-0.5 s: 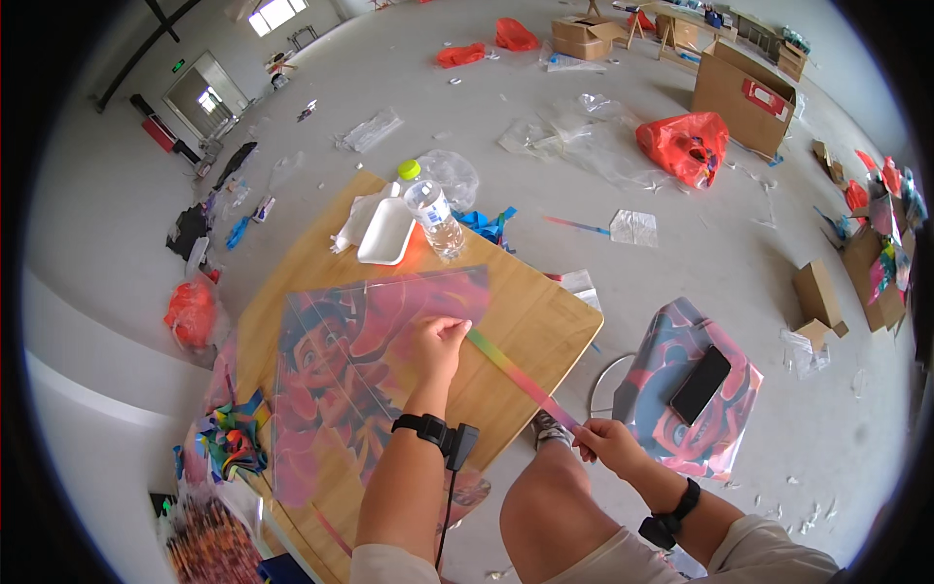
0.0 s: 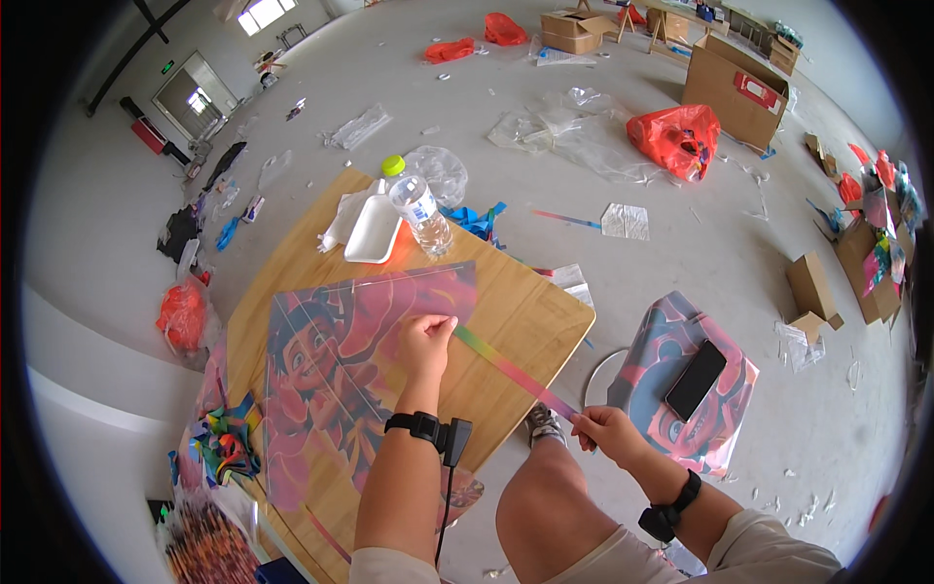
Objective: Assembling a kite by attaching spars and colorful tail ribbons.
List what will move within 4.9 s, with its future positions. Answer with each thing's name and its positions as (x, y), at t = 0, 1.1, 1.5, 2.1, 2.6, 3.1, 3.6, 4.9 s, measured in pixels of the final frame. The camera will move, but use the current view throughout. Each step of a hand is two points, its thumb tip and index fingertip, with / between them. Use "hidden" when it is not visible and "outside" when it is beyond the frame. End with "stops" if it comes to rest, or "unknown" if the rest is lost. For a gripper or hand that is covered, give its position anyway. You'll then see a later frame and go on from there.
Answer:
rainbow gradient ribbon strip: (512, 372) (513, 372) (519, 376) (502, 347) stops
pink cartoon-print kite: (343, 372) (343, 372) (343, 372) (337, 386) (340, 384) (328, 376) (324, 384) (334, 387)
left hand: (454, 320)/(446, 320) (450, 317)/(433, 316) (434, 314)/(429, 309) (408, 458)/(382, 437) (413, 424)/(377, 402) (396, 411)/(362, 389) (393, 421)/(359, 399) (265, 467)/(256, 466)
right hand: (574, 416)/(575, 435) (573, 416)/(574, 436) (578, 424)/(573, 436) (606, 471)/(597, 463) (559, 520)/(549, 519) (559, 515)/(550, 516) (558, 513)/(548, 513) (522, 515)/(514, 514)

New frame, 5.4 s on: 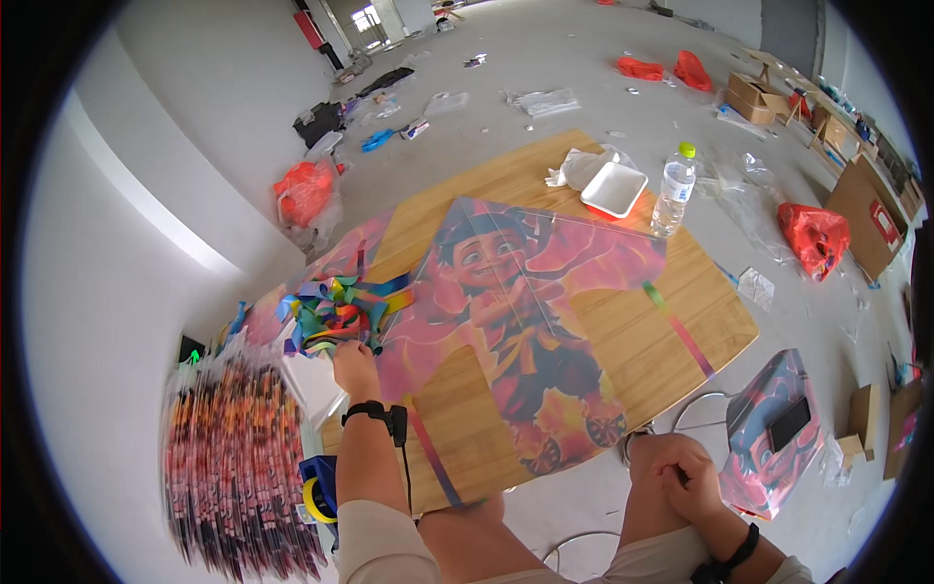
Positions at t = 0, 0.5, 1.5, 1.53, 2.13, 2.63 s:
left hand: (363, 346)/(361, 348) (343, 340)/(340, 341) (368, 333)/(359, 330) (369, 334)/(360, 331) (408, 362)/(403, 357) (397, 345)/(387, 348)

